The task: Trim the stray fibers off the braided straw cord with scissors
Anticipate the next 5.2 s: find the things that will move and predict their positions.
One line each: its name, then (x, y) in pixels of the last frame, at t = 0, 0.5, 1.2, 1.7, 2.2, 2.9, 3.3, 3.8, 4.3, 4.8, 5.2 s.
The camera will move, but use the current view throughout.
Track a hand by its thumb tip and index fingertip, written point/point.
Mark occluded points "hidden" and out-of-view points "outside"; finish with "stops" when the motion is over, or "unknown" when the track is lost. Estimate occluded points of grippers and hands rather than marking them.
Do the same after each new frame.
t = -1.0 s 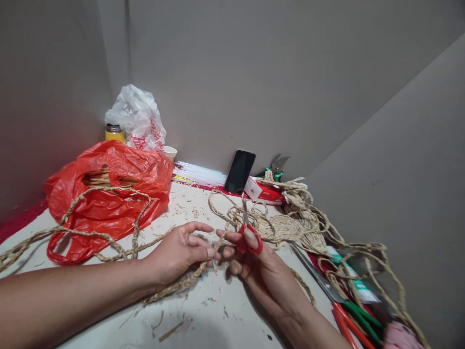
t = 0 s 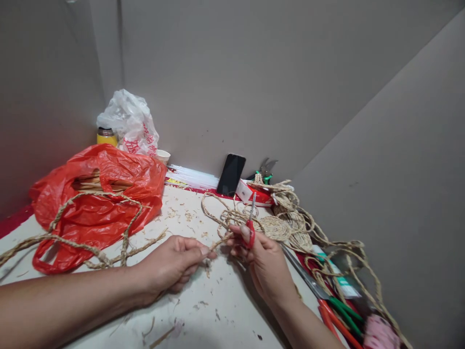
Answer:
small red-handled scissors: (251, 222) (221, 250) (213, 259) (214, 260) (211, 264) (209, 263) (217, 251) (254, 222) (247, 229) (226, 248) (219, 261)
braided straw cord: (216, 246) (198, 235) (198, 232) (196, 235) (194, 238) (196, 240) (197, 234) (211, 245) (215, 253) (202, 240) (200, 239)
left hand: (214, 248)/(215, 260) (200, 232)/(197, 238) (199, 235)/(196, 239) (197, 237)/(196, 242) (196, 236)/(193, 244) (198, 242)/(194, 245) (196, 233)/(193, 241) (205, 242)/(203, 262) (218, 271)/(214, 265) (204, 247)/(206, 243) (199, 242)/(203, 238)
right hand: (241, 227)/(230, 228) (222, 261)/(235, 277) (218, 268)/(229, 277) (217, 271)/(229, 284) (215, 276)/(229, 291) (215, 275)/(232, 290) (217, 263)/(235, 276) (248, 226)/(233, 230) (236, 236)/(229, 239) (227, 259)/(239, 273) (226, 269)/(236, 272)

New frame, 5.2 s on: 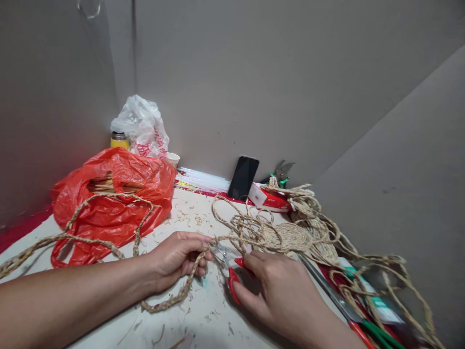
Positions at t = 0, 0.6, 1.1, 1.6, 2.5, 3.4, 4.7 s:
small red-handled scissors: (231, 269) (236, 261) (243, 249) (254, 235) (287, 223) (252, 248) (261, 231)
braided straw cord: (211, 244) (211, 244) (212, 244) (226, 262) (237, 257) (213, 241) (230, 260)
left hand: (211, 248)/(214, 243) (211, 250)/(215, 244) (211, 249)/(216, 243) (230, 276)/(224, 267) (232, 278)/(232, 255) (210, 242)/(216, 248) (228, 264)/(229, 281)
right hand: (239, 278)/(250, 283) (241, 272)/(256, 294) (237, 258)/(253, 283) (255, 239)/(235, 245) (289, 226)/(269, 230) (246, 255)/(260, 281) (263, 238)/(246, 247)

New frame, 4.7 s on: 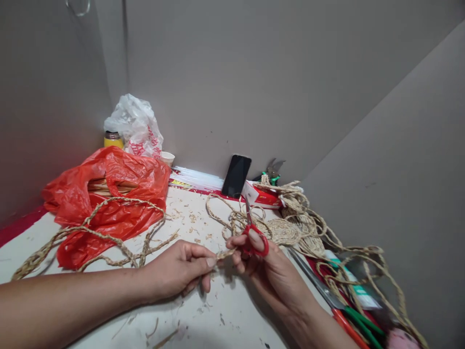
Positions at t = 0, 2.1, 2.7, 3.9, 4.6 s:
small red-handled scissors: (250, 227) (265, 225) (246, 235) (223, 269) (225, 272)
braided straw cord: (222, 255) (204, 255) (222, 263) (206, 245) (207, 246)
right hand: (252, 233)/(237, 242) (259, 233)/(240, 235) (241, 242)/(223, 252) (230, 282)/(244, 289) (233, 285)/(246, 295)

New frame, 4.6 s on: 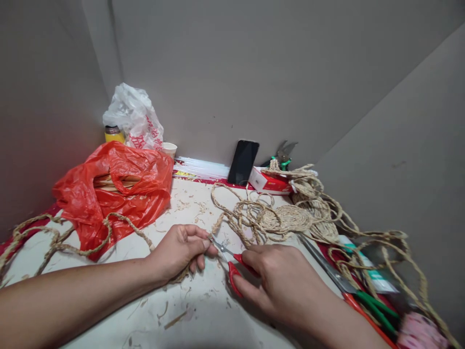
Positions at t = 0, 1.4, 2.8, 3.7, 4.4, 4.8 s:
small red-handled scissors: (231, 259) (228, 262) (233, 247) (232, 245) (232, 240) (227, 244)
braided straw cord: (212, 236) (211, 237) (210, 230) (208, 225) stops
left hand: (214, 241)/(209, 240) (214, 243)/(207, 246) (210, 231)/(208, 232) (206, 224)/(199, 231) (205, 222)/(205, 238) (204, 221)/(205, 231)
right hand: (240, 272)/(253, 280) (238, 277)/(262, 290) (237, 263)/(254, 275) (236, 258)/(251, 269) (236, 247)/(247, 259) (232, 255)/(243, 259)

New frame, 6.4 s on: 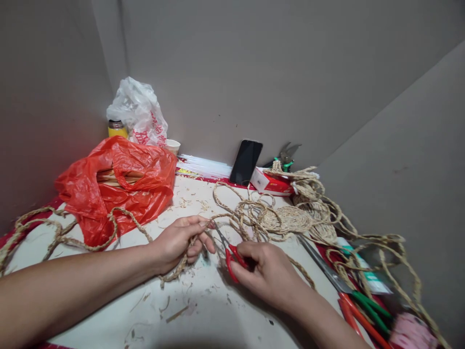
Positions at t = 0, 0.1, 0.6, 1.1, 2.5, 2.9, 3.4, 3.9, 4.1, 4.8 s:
small red-handled scissors: (228, 248) (229, 248) (243, 229) (260, 220) (237, 255) (236, 257) (236, 258) (233, 256) (237, 250) (233, 257)
braided straw cord: (206, 224) (207, 224) (220, 236) (233, 246) (214, 231) (213, 232) (212, 229) (210, 225) (211, 228) (214, 229)
left hand: (210, 224)/(212, 228) (210, 224)/(212, 229) (217, 238)/(221, 232) (233, 265)/(231, 254) (212, 234)/(215, 235) (209, 235)/(213, 232) (208, 232)/(208, 230) (212, 222)/(206, 232) (214, 227)/(212, 232) (216, 235)/(211, 234)
right hand: (234, 260)/(250, 275) (234, 261)/(249, 277) (236, 240)/(232, 251) (251, 227)/(251, 230) (245, 271)/(264, 287) (239, 272)/(264, 291) (240, 273)/(269, 291) (239, 271)/(263, 290) (241, 265)/(264, 284) (240, 270)/(260, 283)

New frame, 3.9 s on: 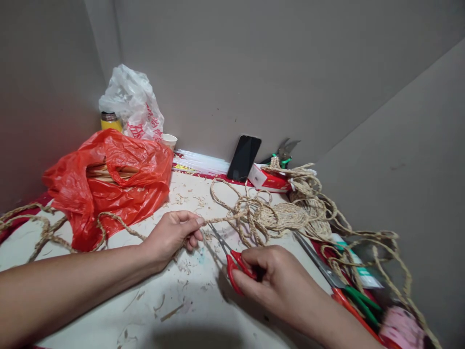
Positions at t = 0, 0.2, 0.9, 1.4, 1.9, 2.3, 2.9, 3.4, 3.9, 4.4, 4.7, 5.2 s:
small red-handled scissors: (229, 253) (233, 247) (229, 254) (230, 254) (230, 254) (234, 248) (252, 221) (256, 219) (248, 227) (248, 227) (253, 223) (232, 246)
braided straw cord: (206, 222) (207, 225) (210, 226) (212, 231) (212, 232) (209, 228) (217, 238) (221, 237) (220, 239) (218, 240) (219, 235) (211, 223)
left hand: (208, 219)/(202, 229) (210, 224)/(208, 229) (212, 232)/(207, 231) (214, 237)/(208, 235) (211, 237)/(207, 236) (210, 233)/(207, 232) (218, 240)/(215, 242) (221, 240)/(218, 248) (222, 241)/(222, 248) (221, 237)/(218, 253) (219, 236)/(216, 244) (213, 226)/(209, 233)
right hand: (235, 268)/(259, 287) (237, 262)/(259, 281) (236, 267)/(256, 280) (237, 266)/(255, 278) (237, 267)/(262, 279) (237, 261)/(262, 276) (245, 231)/(226, 230) (248, 228)/(228, 228) (238, 238)/(221, 233) (236, 238)/(220, 233) (242, 234)/(227, 229) (235, 258)/(252, 268)

